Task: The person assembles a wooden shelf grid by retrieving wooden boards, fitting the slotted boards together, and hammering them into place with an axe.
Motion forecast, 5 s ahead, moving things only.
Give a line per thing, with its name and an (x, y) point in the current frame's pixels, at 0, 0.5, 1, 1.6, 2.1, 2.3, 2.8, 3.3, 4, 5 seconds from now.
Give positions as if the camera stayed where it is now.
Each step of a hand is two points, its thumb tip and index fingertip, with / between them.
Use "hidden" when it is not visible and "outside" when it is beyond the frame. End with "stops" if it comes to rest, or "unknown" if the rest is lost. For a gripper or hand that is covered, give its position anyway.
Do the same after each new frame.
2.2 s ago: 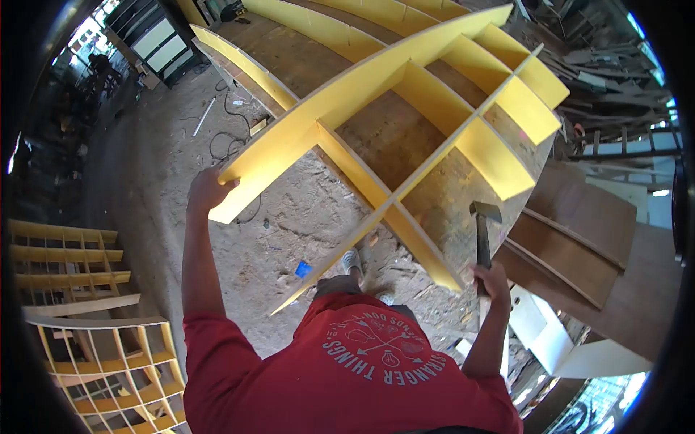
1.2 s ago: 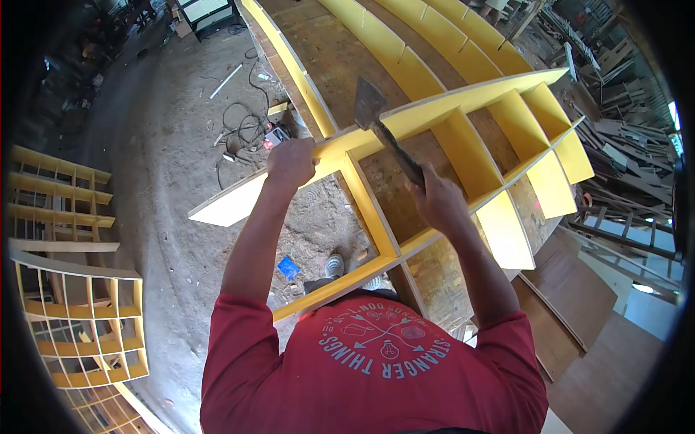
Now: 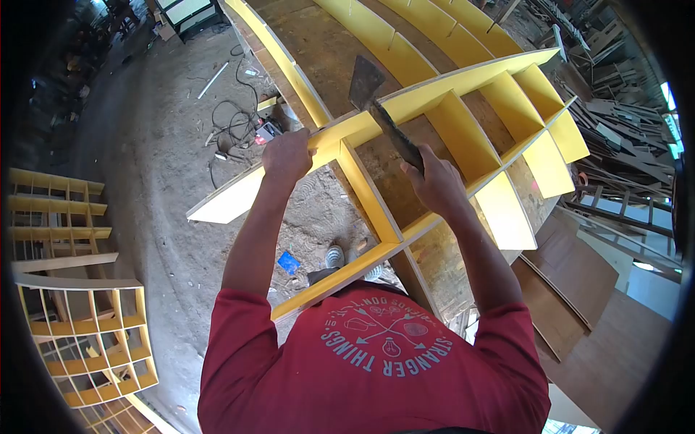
axe with dark handle: (382, 116) (378, 122) (377, 118) (382, 119) (421, 141) (435, 149) (417, 167) (419, 163) (395, 166) (388, 162)
wide curved yellow board: (396, 109) (394, 110) (399, 109) (417, 105) (443, 93) (439, 96) (435, 99) stops
left hand: (312, 152)/(302, 143) (313, 156)/(304, 143) (314, 153)/(304, 142) (314, 152)/(301, 144) (318, 151)/(304, 142) (319, 150)/(307, 143) (319, 150)/(307, 142) (322, 148)/(310, 140) (322, 150)/(311, 140) (327, 146)/(312, 136)
right hand: (409, 161)/(420, 156) (404, 172)/(417, 163) (405, 170)/(417, 160) (405, 170)/(417, 163) (426, 175)/(422, 183) (434, 165)/(430, 178) (409, 170)/(409, 183) (409, 179)/(411, 193) (393, 179)/(397, 195) (383, 170)/(385, 183)

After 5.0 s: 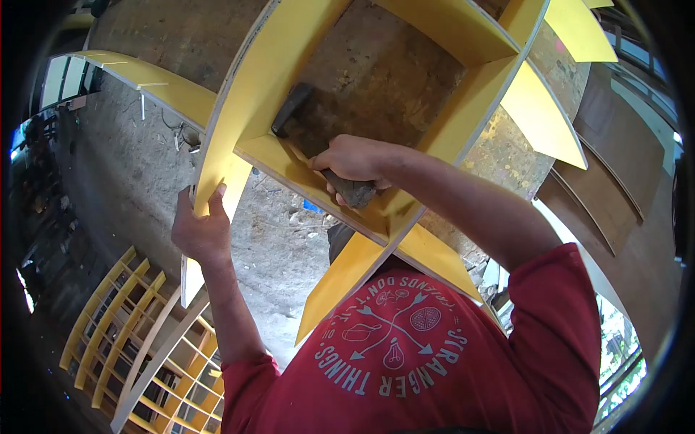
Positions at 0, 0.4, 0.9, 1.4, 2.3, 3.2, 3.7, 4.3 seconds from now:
axe with dark handle: (313, 146) (394, 91) hidden hidden outside (574, 308) (575, 320) (615, 261)
wide curved yellow board: (293, 38) outside outside outside outside outside outside outside
left hand: (221, 187)/(198, 188) (224, 182)/(194, 164) (302, 15)/(275, 9) (302, 17)/(275, 6) (298, 16)/(277, 4) (396, 44)/outside (482, 181)/(498, 130) (492, 141)/(453, 103)
right hand: (310, 165)/(323, 184) (388, 150)/(404, 151) unknown

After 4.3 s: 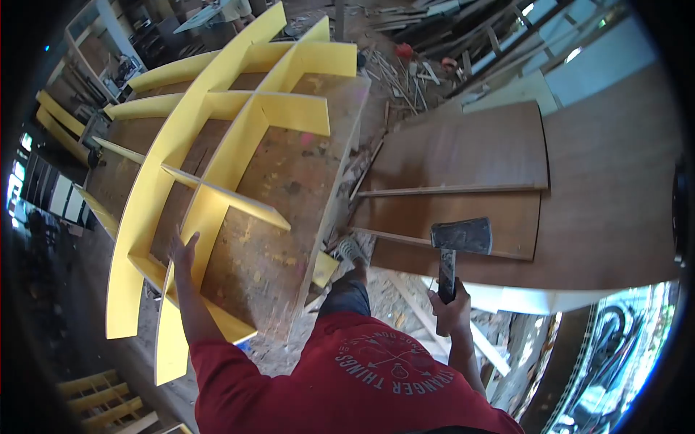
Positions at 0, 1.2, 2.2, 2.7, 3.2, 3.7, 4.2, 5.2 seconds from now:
axe with dark handle: (448, 266) (308, 32) (279, 15) (190, 61) (209, 99) (213, 105) (209, 113) (206, 62)
left hand: (197, 235)/(174, 224) (191, 143)/(179, 153) (242, 94)/(236, 102) (237, 94)/(232, 103) (240, 99)/(237, 106) (246, 90)/(238, 93) (244, 88)/(237, 92) (243, 95)/(243, 103)
right hand: (431, 293)/(442, 284) (312, 38)/(315, 44) (278, 22)/(282, 23) (206, 50)/(201, 52) (216, 101)/(214, 102) (224, 103)/(222, 102) (218, 109)/(217, 108) (220, 52)/(220, 52)

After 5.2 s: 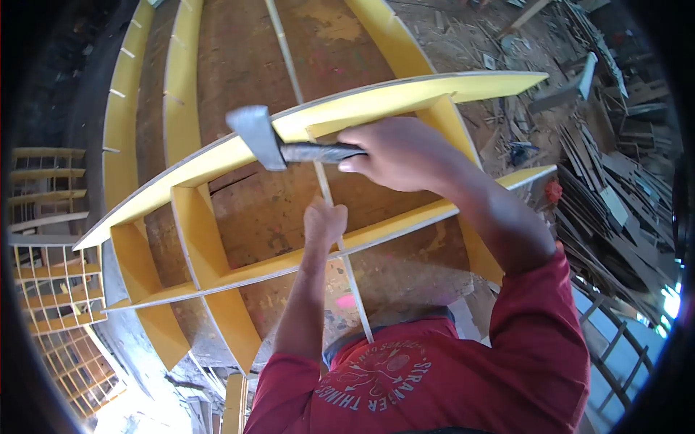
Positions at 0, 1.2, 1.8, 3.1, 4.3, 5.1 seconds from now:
axe with dark handle: (304, 152) (530, 186) (505, 214) (511, 216) (577, 132) (532, 60)
left hand: (337, 208)/(328, 213) (333, 198)/(319, 198) (336, 202)/(323, 200) (438, 236)/(416, 230) (495, 238)/(484, 240) (556, 148)/(554, 149)
right hand: (351, 165)/(357, 149) (519, 209)/(524, 210) (498, 240)/(504, 231) (505, 243)/(505, 233) (579, 151)/(579, 149) (542, 75)/(537, 73)

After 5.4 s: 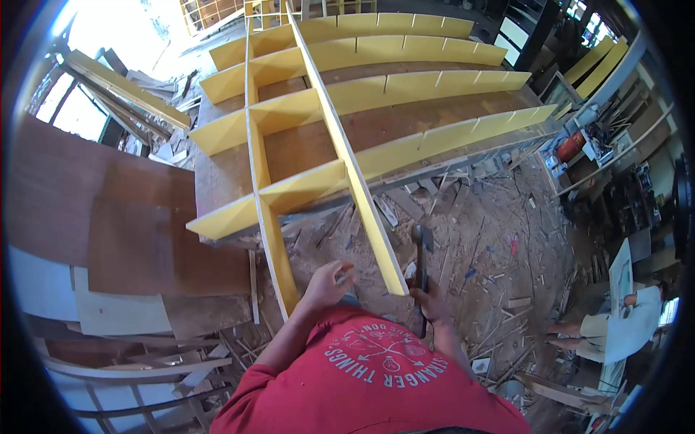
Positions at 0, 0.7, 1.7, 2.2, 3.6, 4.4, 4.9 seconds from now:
axe with dark handle: (421, 269) (406, 249) (400, 242) (398, 247) (360, 162) (353, 153) (325, 55)
wide curved yellow board: (329, 114) (329, 114) (328, 112) (326, 111) (332, 121) (326, 113) (324, 99)
left hand: (352, 275)/(349, 266) (337, 168)/(339, 165) (333, 173)/(337, 171) (329, 177)/(337, 173) (375, 219)/(360, 197) (367, 205)/(345, 192) (343, 144)/(327, 153)
right hand: (411, 290)/(410, 284) (389, 289)/(401, 268) (385, 277)/(396, 261) (383, 283)/(395, 267) (370, 179)/(382, 174) (362, 172)/(373, 166) (324, 74)/(333, 74)

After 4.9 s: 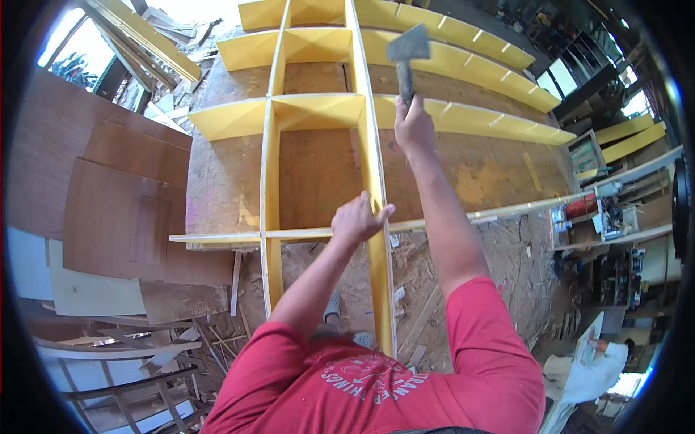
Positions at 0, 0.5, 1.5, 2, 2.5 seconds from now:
axe with dark handle: (405, 74) (376, 87) (431, 363) (352, 375) (182, 339)
left hand: (393, 207)/(367, 205) (389, 204)/(366, 207) (386, 325)/(389, 304) (265, 393)/(258, 381) (178, 370)/(173, 360)
right hand: (397, 102)/(406, 104) (376, 105)/(388, 104) (414, 384)/(419, 375) (342, 398)/(348, 382) (180, 355)/(185, 343)

